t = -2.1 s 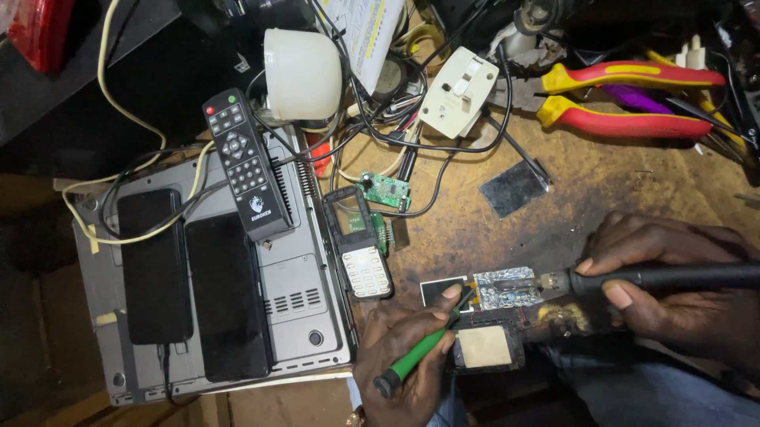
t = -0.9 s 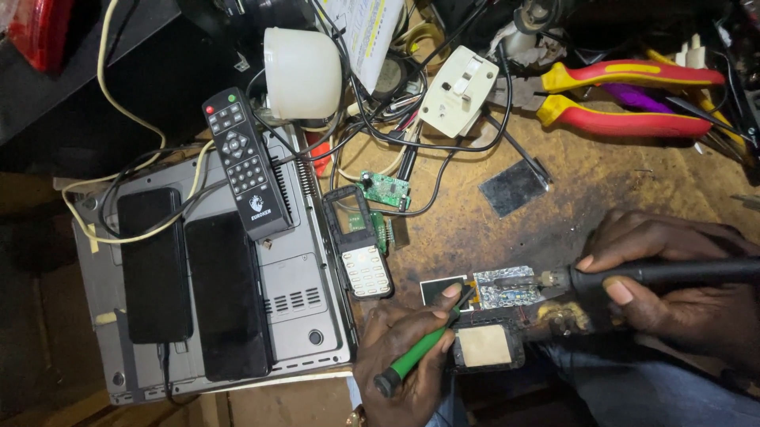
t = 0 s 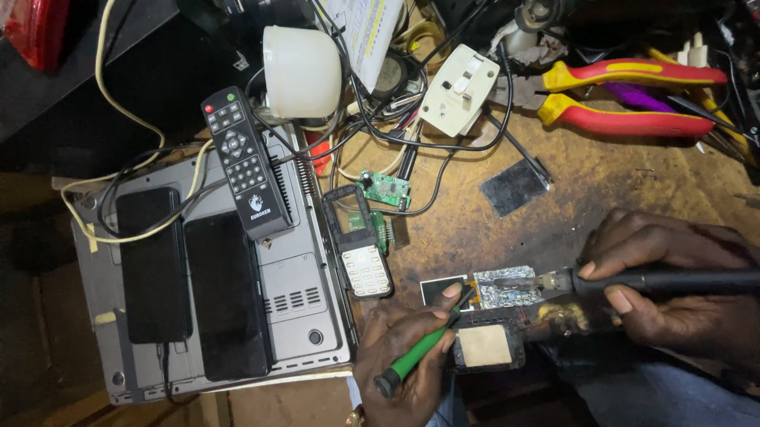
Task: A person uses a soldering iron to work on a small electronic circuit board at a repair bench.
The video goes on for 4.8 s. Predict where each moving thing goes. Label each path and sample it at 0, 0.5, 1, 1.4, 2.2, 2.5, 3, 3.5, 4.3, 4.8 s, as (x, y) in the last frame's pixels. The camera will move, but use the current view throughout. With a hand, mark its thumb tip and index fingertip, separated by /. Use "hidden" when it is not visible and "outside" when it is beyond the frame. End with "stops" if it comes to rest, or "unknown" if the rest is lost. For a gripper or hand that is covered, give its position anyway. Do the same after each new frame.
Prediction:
right hand: (610, 293)/(587, 277) (614, 286)/(592, 269) (612, 288)/(589, 272) (612, 285)/(587, 270) stops

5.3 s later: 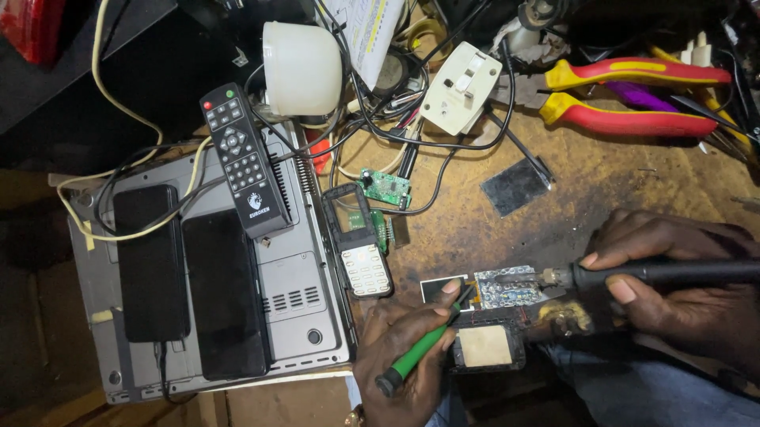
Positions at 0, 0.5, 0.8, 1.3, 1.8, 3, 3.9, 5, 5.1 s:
black-handled soldering iron: (622, 274) (626, 272) (627, 273) (624, 271) (621, 272) (751, 207) outside outside outside
green-handled screwdriver: (425, 343) (425, 342) (422, 344) (424, 342) (424, 343) (434, 339) (415, 332) stops
left hand: (450, 328)/(447, 309) (449, 327)/(447, 304) (448, 329)/(446, 307) (448, 329)/(444, 305) (448, 328)/(446, 308) (448, 327)/(452, 304) (428, 336)/(424, 303) (419, 336)/(419, 309) (421, 335)/(420, 307)
right hand: (617, 282)/(591, 265) (622, 281)/(595, 263) (625, 282)/(598, 264) (620, 280)/(593, 262) (618, 281)/(591, 264) outside/(742, 197) outside outside outside

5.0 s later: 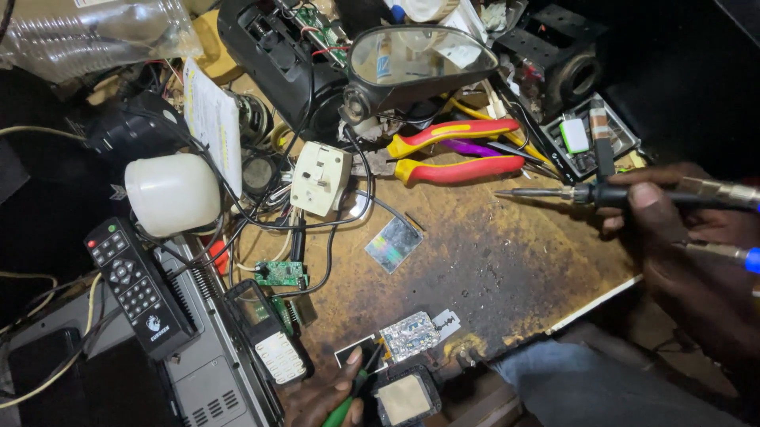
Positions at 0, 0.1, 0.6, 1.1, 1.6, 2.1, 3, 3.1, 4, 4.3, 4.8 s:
black-handled soldering iron: (617, 196) (619, 189) (615, 188) (632, 183) (603, 189) (600, 189) (601, 188) (601, 190) (491, 289) (481, 295) (480, 294)
green-handled screwdriver: (348, 401) (348, 401) (349, 400) (350, 400) (349, 399) (351, 399) (350, 399) (349, 400) (329, 421) stops
left hand: (357, 404)/(347, 378) (359, 401)/(348, 376) (364, 403)/(348, 373) (363, 402)/(348, 373) (359, 397)/(350, 377) (361, 402)/(349, 377) (360, 400)/(348, 378) (360, 401)/(346, 378) (346, 403)/(345, 389) stops
right hand: (638, 183)/(612, 184) (642, 178)/(613, 183) (636, 176)/(604, 174) (653, 158)/(633, 173) (612, 178)/(593, 175) (604, 183)/(591, 176) (608, 181)/(592, 175) (612, 182)/(594, 176) (481, 287)/(471, 290) (478, 296)/(462, 291) (477, 296)/(464, 290)

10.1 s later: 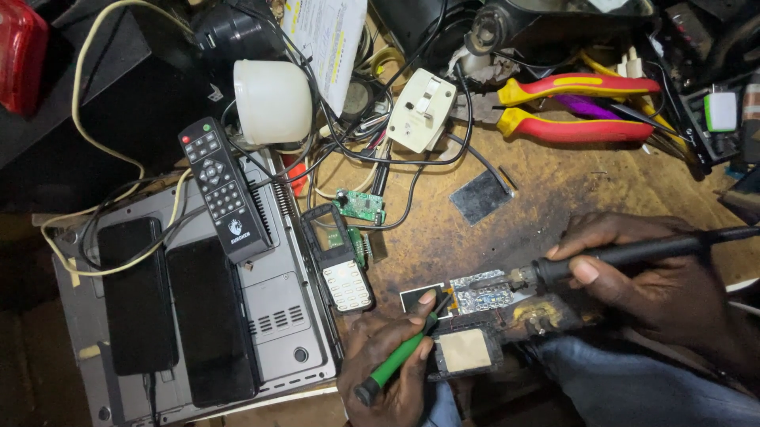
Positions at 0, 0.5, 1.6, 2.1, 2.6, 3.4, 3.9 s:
right hand: (574, 267)/(557, 260) (584, 261)/(562, 255) (572, 242)/(552, 244) (583, 244)/(563, 247) (579, 263)/(559, 254) stops

